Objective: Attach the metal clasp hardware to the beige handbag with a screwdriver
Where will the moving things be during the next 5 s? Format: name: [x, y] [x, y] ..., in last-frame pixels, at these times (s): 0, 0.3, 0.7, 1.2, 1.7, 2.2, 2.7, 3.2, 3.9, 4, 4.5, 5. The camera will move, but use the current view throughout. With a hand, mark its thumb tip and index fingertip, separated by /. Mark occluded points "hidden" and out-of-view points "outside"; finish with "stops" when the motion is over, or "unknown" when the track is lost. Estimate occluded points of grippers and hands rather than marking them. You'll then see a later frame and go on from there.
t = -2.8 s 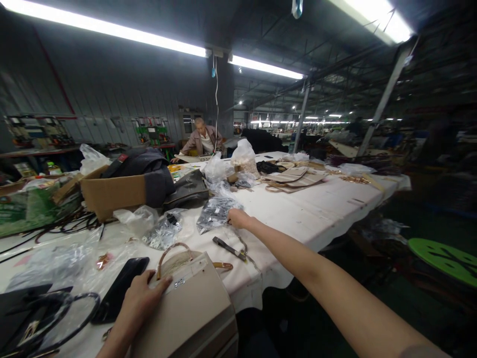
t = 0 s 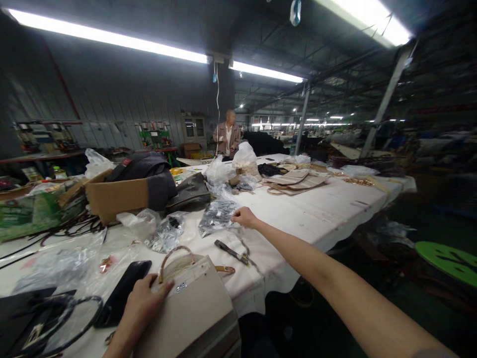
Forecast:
beige handbag: [191, 314] [191, 314] [190, 333] [190, 335] [190, 335] [190, 334] [189, 338] [189, 339] [186, 343] [186, 342] stops
small silver clasp plate: hidden hidden hidden hidden hidden [178, 285] [174, 294] [174, 295] [143, 304] stops
left hand: [170, 278]/[158, 277] [170, 278]/[158, 277] [171, 280]/[157, 277] [171, 281]/[159, 278] [170, 281]/[159, 279] [169, 284]/[162, 282] [158, 302]/[154, 282] [151, 305]/[153, 288] [151, 303]/[152, 291] [150, 303]/[149, 294] [146, 306]/[148, 298] [144, 308]/[149, 299]
right hand: [233, 220]/[233, 221] [231, 219]/[233, 222] [205, 256]/[207, 258] [191, 273]/[185, 265] [187, 281]/[181, 273] [189, 279]/[179, 283] [188, 293]/[176, 297] [188, 289]/[178, 293] [147, 316]/[150, 306] [147, 314]/[151, 306] [149, 310]/[152, 305] [150, 309]/[153, 307]

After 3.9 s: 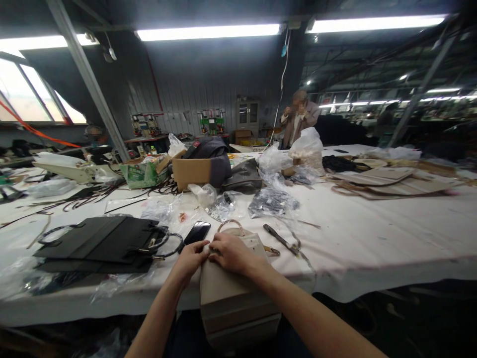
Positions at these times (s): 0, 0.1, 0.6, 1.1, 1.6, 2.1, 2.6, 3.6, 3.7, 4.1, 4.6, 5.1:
right hand: [211, 258]/[213, 253] [211, 256]/[214, 253] [212, 255]/[214, 253] [213, 254]/[215, 254] [214, 248]/[210, 250] [209, 249]/[207, 250] [208, 250]/[207, 251] [211, 256]/[205, 252] [211, 256]/[205, 252] [210, 255]/[208, 257] [232, 250]/[219, 256] [229, 253]/[224, 261]

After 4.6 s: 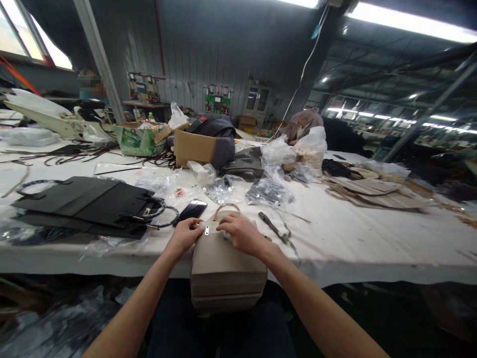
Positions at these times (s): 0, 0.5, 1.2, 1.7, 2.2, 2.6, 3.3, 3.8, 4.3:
small silver clasp plate: hidden hidden [250, 221] [252, 229] [249, 231] [247, 229] [248, 229] [249, 230] [252, 229]
left hand: [206, 229]/[204, 224] [207, 228]/[205, 224] [208, 228]/[205, 224] [207, 223]/[208, 214] unknown
right hand: [229, 231]/[216, 233] [226, 233]/[221, 239] [250, 220]/[244, 218] [249, 235]/[247, 228] [251, 233]/[249, 231] [251, 233]/[250, 232] [252, 232]/[251, 232] [254, 232]/[252, 232] [259, 227]/[252, 225]

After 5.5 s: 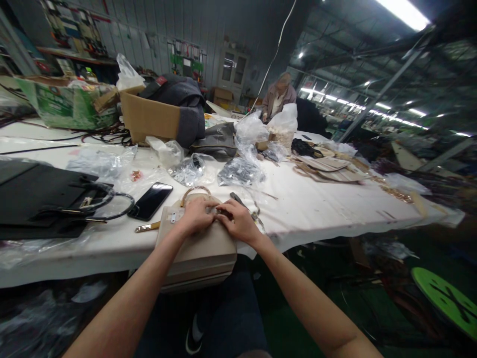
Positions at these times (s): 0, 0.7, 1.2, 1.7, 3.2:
black-handled screwdriver: [241, 204] [241, 204] [242, 200] [255, 198] [215, 198]
right hand: [218, 215]/[216, 211] [220, 215]/[216, 211] [233, 198]/[235, 195] [247, 188]/[248, 184] [209, 183]/[219, 202]

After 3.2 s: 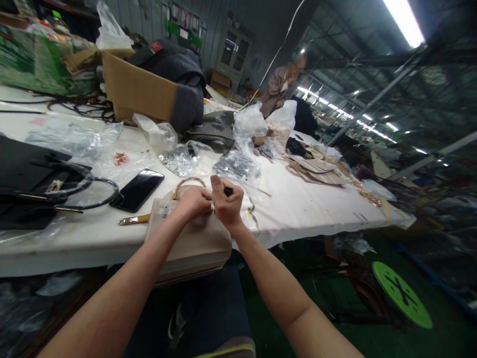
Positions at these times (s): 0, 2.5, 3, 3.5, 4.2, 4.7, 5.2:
black-handled screwdriver: [222, 197] [223, 191] [226, 199] [229, 199] [221, 200] [233, 204] [226, 200]
left hand: [209, 209]/[212, 210] [210, 210]/[213, 203] [207, 211]/[214, 204] [210, 211]/[216, 205] [209, 208]/[210, 206] [177, 193]/[173, 183] [165, 209]/[164, 200]
right hand: [213, 178]/[220, 199] [208, 162]/[219, 185] [218, 172]/[224, 194] [224, 166]/[227, 189] [209, 178]/[217, 200] [219, 177]/[226, 199] [216, 171]/[222, 195]

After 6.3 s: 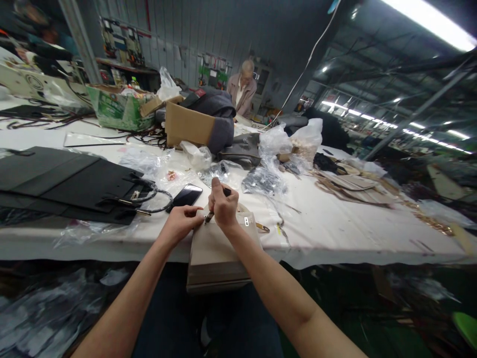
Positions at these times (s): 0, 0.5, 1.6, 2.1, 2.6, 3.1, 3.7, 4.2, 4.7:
black-handled screwdriver: [218, 205] [217, 205] [211, 206] [213, 195] [208, 205] [211, 208] [210, 201] [202, 203] [251, 200]
right hand: [214, 179]/[217, 199] [218, 176]/[221, 197] [202, 180]/[208, 200] [207, 160]/[215, 178] [199, 177]/[209, 197] [206, 178]/[211, 198] [204, 171]/[212, 193] [190, 181]/[204, 202] [241, 168]/[251, 183]

